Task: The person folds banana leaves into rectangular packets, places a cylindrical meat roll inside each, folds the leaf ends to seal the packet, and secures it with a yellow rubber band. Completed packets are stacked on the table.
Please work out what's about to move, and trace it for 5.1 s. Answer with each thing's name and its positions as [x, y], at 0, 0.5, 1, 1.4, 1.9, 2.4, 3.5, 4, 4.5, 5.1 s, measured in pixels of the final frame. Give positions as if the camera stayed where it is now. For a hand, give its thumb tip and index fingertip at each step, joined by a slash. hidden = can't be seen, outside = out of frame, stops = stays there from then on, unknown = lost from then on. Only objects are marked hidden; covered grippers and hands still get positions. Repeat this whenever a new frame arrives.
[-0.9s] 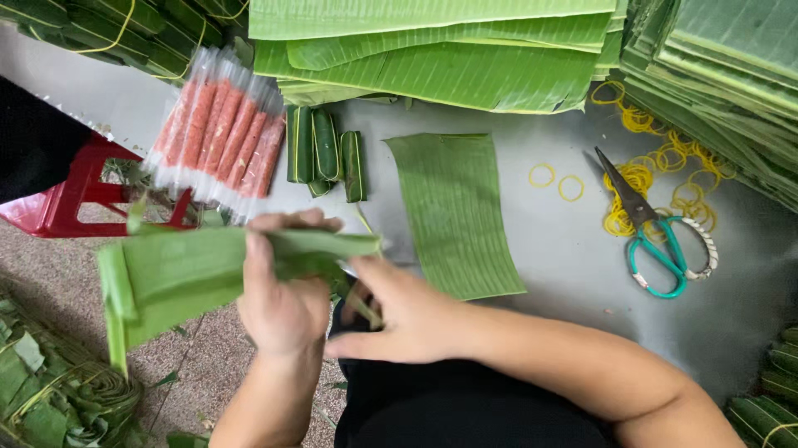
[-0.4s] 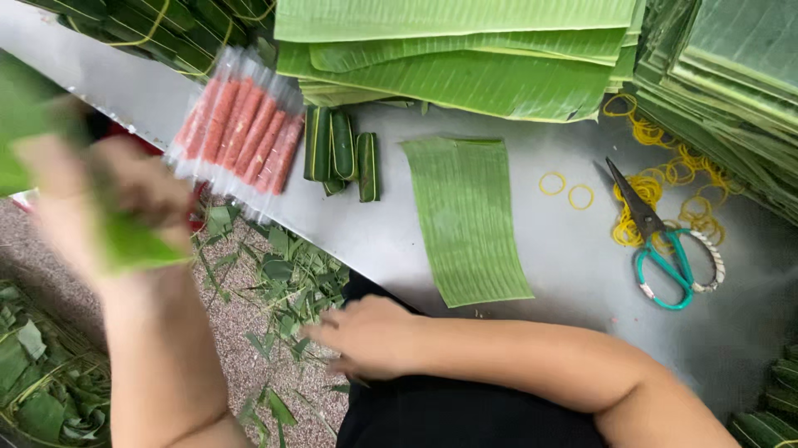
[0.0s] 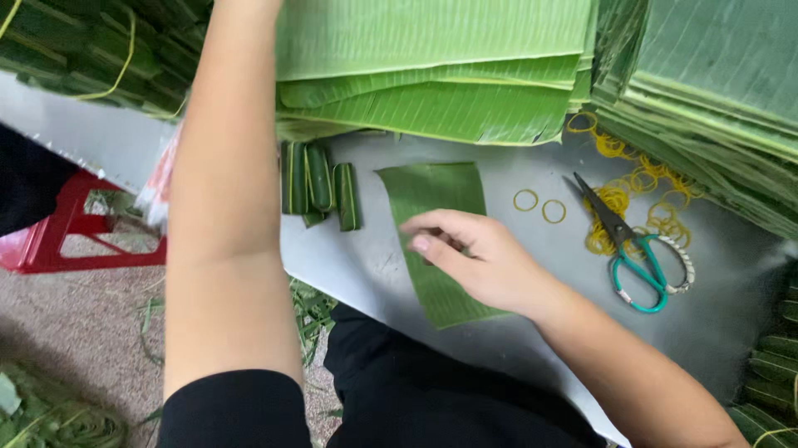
folded banana leaf strip: [140, 120] [249, 24] [181, 268] [296, 182] [250, 212] [273, 164] [445, 253] [461, 320] [441, 243] [439, 234]
large pale banana leaf: [430, 32] [426, 21] [433, 77] [438, 121] [442, 131] [461, 122] [696, 63] stops
left hand: [315, 42]/[300, 19] [311, 50]/[300, 33] [221, 268]/[231, 253] [340, 204]/[349, 182] [363, 247]/[357, 212] [317, 211]/[352, 176] [433, 241]/[462, 229] [470, 318]/[473, 310] [259, 204]/[244, 193] [239, 184]/[217, 169]
right hand: [418, 245]/[404, 230] [399, 66]/[404, 28] unknown

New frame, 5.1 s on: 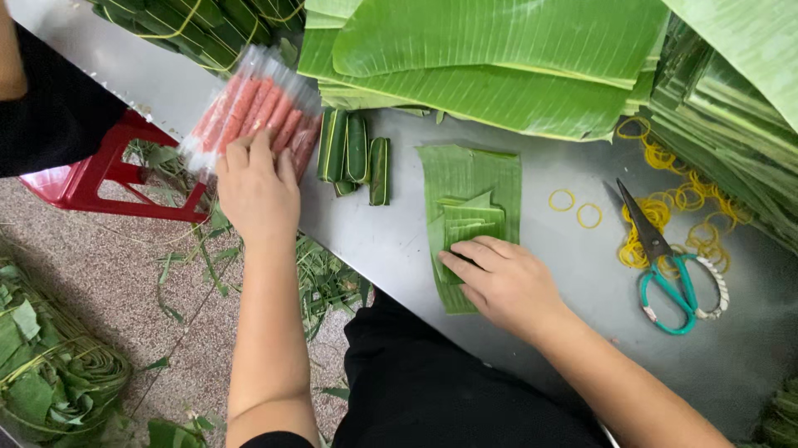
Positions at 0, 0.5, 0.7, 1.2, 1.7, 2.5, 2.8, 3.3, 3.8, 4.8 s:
folded banana leaf strip: [471, 228] [469, 228] [472, 228] [477, 231] [475, 240] [474, 256] [480, 268] [477, 247] hidden hidden
rectangular banana leaf wrapper: [470, 205] [470, 205] [470, 205] [470, 205] [470, 205] [470, 205] [470, 205] [485, 244] stops
plastic-wrapped pink meat roll: [301, 144] [299, 141] [305, 140] [476, 246] [485, 249] hidden hidden hidden hidden hidden
banded bundle of leaf packets: hidden hidden hidden hidden hidden [489, 156] [489, 156] [489, 156] [489, 156] [490, 174]
left hand: [285, 152]/[268, 134] [285, 136]/[262, 114] [307, 161]/[292, 141] [435, 241]/[447, 244] [462, 289]/[468, 257] [465, 264]/[465, 245] [472, 285]/[468, 265] [467, 329]/[476, 307] [471, 277]/[475, 267] [474, 273]/[470, 249]
right hand: [463, 282]/[443, 255] [460, 283]/[441, 253] [450, 290]/[446, 252] [508, 251]/[503, 268] [497, 287]/[493, 245] [491, 267]/[491, 245] [492, 286]/[492, 262] [492, 274]/[488, 252] [496, 279]/[497, 260] [497, 275]/[495, 248]

